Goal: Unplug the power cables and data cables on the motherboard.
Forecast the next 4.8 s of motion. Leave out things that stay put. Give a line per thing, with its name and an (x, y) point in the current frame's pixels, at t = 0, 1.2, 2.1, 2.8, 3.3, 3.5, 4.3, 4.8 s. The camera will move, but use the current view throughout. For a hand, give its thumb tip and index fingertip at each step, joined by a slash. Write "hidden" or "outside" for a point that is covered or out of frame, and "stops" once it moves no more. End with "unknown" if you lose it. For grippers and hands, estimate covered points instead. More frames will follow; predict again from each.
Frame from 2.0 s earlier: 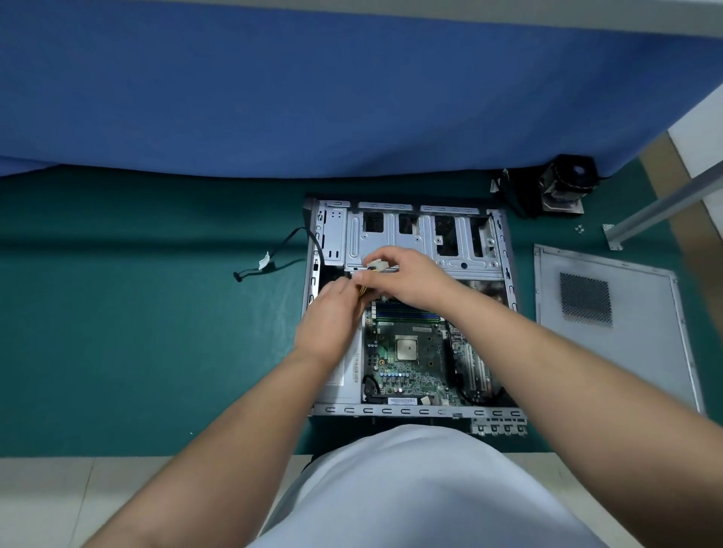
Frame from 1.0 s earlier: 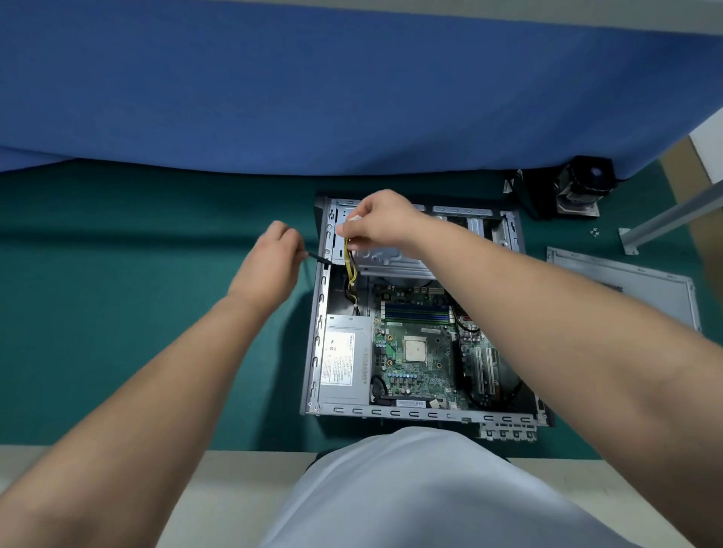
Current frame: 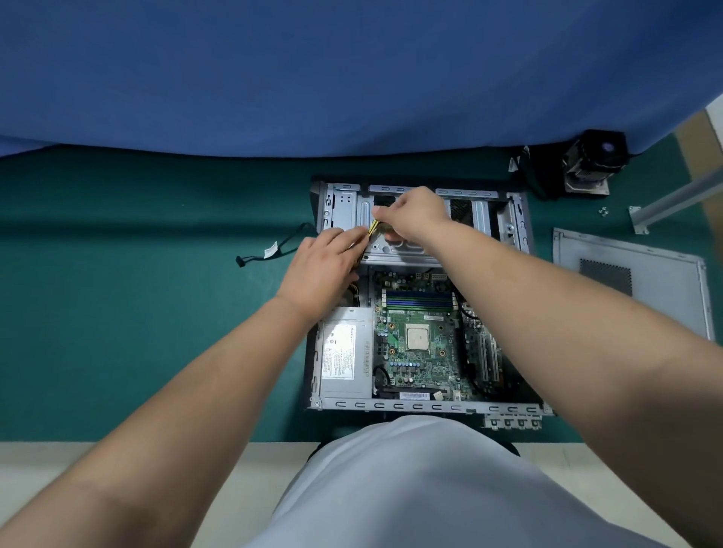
black cable with white label: (287, 240) (287, 240) (264, 202) (260, 248) (269, 244) stops
black cable with yellow connector: (467, 313) (467, 313) (467, 313) (467, 313) (467, 313) (467, 313) (474, 317) (481, 269)
left hand: (352, 274)/(363, 234) (352, 252)/(346, 223) (255, 181)/(262, 178) (335, 239)/(325, 230) (374, 287)/(379, 260) (374, 285)/(377, 258) (451, 324)/(461, 313) (470, 273)/(469, 268)
right hand: (375, 207)/(389, 224) (478, 250)/(484, 225) (481, 252)/(485, 225) (484, 253)/(483, 232) (510, 285)/(515, 256) (501, 247)/(505, 218) (478, 235)/(481, 204) (481, 233)/(481, 204)

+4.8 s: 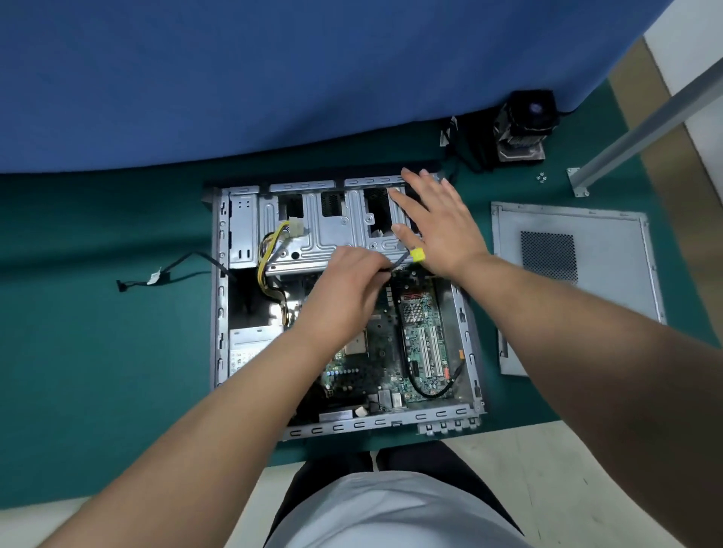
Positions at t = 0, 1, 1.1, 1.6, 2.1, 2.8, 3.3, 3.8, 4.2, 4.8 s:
black cable with yellow connector: (395, 266) (375, 223) (375, 222) (380, 228) (380, 227) (376, 226) (379, 243) (376, 250) stops
left hand: (383, 272)/(384, 266) (374, 241)/(373, 234) (373, 239)/(373, 234) (363, 209)/(363, 209) (379, 205)/(366, 211) (375, 206)/(370, 208) (369, 219)/(367, 219) (347, 241)/(364, 216) (347, 243)/(364, 217) (347, 249)/(364, 209)
right hand: (398, 222)/(397, 190) (372, 247)/(381, 251) (368, 247)/(376, 252) (381, 241)/(385, 243) (380, 240)/(387, 225) (376, 245)/(373, 231) (376, 249)/(377, 234) (417, 247)/(422, 225) (417, 263)/(417, 224) (459, 374)/(458, 368)

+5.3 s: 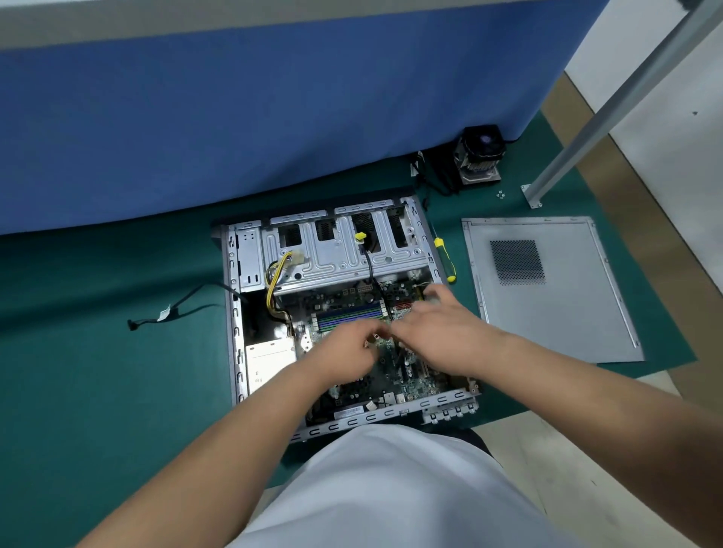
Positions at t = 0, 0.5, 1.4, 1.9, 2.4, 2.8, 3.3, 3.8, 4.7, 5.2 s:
black cable with orange connector: (390, 330) (412, 339) (420, 336) (417, 316) (381, 281) (415, 261) (424, 256) (408, 247) (409, 254) (410, 254)
left hand: (372, 350)/(393, 331) (413, 352)/(413, 356) (421, 347)/(415, 333) (428, 335)/(432, 323) (398, 312)/(402, 314) (413, 300)/(409, 298) (403, 290)/(405, 285) (402, 259)/(399, 259) (403, 254)/(404, 252) (401, 269)/(402, 252)
right hand: (421, 336)/(402, 336) (414, 324)/(420, 322) (425, 311)/(430, 316) (417, 285)/(416, 288) (394, 272)/(414, 217) (416, 270)/(406, 273) (420, 235)/(416, 248) (406, 216)/(410, 222) (412, 240)/(420, 238) (411, 246)/(419, 240)

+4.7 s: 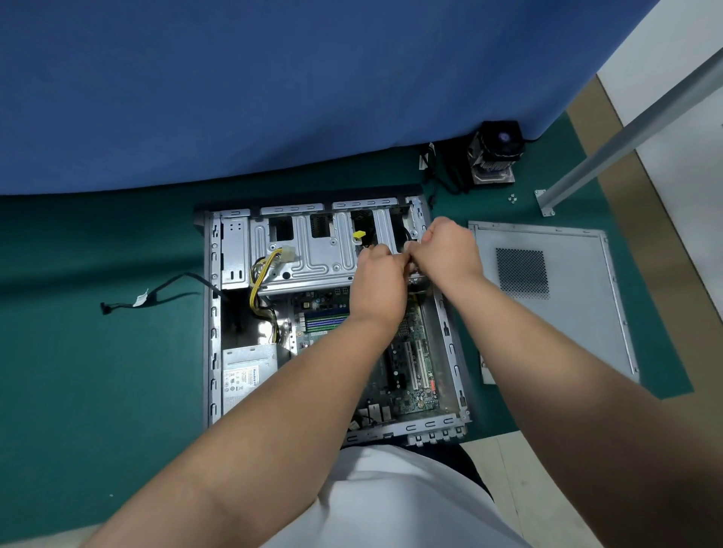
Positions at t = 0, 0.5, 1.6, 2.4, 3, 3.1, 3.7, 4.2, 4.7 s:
black cable with orange connector: (410, 260) (411, 259) (417, 244) (425, 263) stops
left hand: (403, 261)/(405, 258) (400, 277)/(403, 258) (365, 281)/(381, 264) (290, 323)/(287, 279) (287, 321)/(276, 271) (287, 314)/(273, 266) (283, 306)/(267, 262) stops
right hand: (414, 245)/(424, 244) (413, 251)/(423, 246) (426, 249)/(432, 244) (417, 327)/(422, 291) (421, 339)/(424, 311) (420, 340)/(423, 312) (361, 302)/(372, 302) (374, 303)/(379, 306) (394, 338)/(384, 335)

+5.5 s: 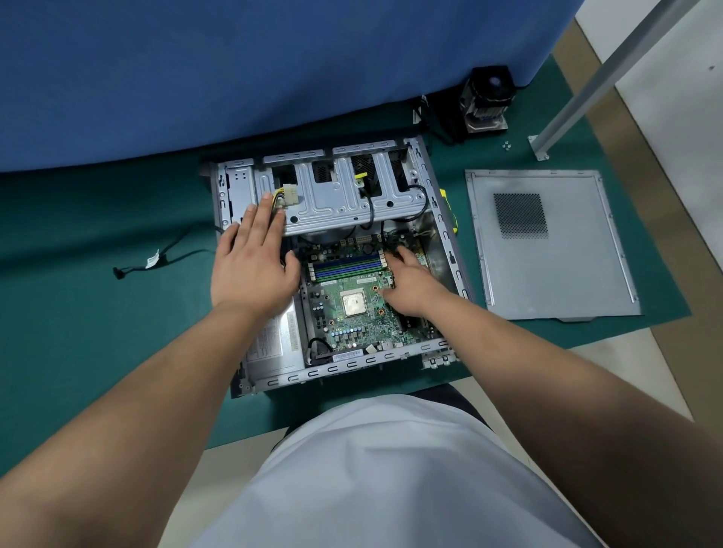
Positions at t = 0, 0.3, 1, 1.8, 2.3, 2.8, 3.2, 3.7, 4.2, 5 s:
thin black wire with small plug: hidden hidden hidden hidden hidden hidden (342, 237) (370, 277) (401, 206) (386, 204)
left hand: (289, 250)/(275, 209) (288, 250)/(275, 209) (274, 252)/(273, 212) (264, 250)/(274, 228) (266, 252)/(275, 231) stops
right hand: (382, 291)/(389, 251) (377, 272)/(383, 248) (362, 267)/(374, 251) (331, 256)/(347, 266) (336, 254)/(340, 258) (366, 248)/(365, 249) (368, 246)/(368, 253) (369, 273)/(369, 272) (415, 205)/(411, 211) (394, 198)/(392, 201)

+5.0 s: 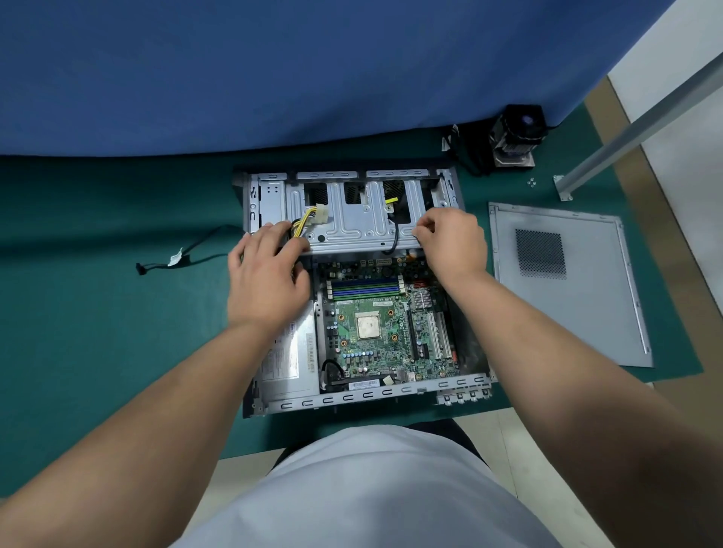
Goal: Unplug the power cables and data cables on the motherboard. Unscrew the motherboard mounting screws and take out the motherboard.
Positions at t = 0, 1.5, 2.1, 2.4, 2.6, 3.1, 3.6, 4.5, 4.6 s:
thin black wire with small plug: (415, 233) (419, 234) (429, 244) stops
green and yellow screwdriver: (467, 228) (467, 228) (467, 228) (467, 228) (467, 226) (474, 240) (457, 241) (371, 263) (352, 273)
left hand: (295, 270)/(303, 251) (298, 271)/(304, 252) (337, 261)/(343, 231) (391, 227)/(379, 194) (391, 226)/(379, 193) (390, 226)/(379, 194) (398, 229)/(396, 207) (300, 286)/(300, 243) (298, 280)/(296, 238)
right hand: (424, 228)/(421, 231) (430, 231)/(423, 233) (489, 234)/(486, 225) (479, 260)/(490, 251) (464, 248)/(475, 244) (472, 261)/(475, 263) (487, 242)/(468, 230) (373, 263)/(383, 237) (357, 271)/(364, 247)

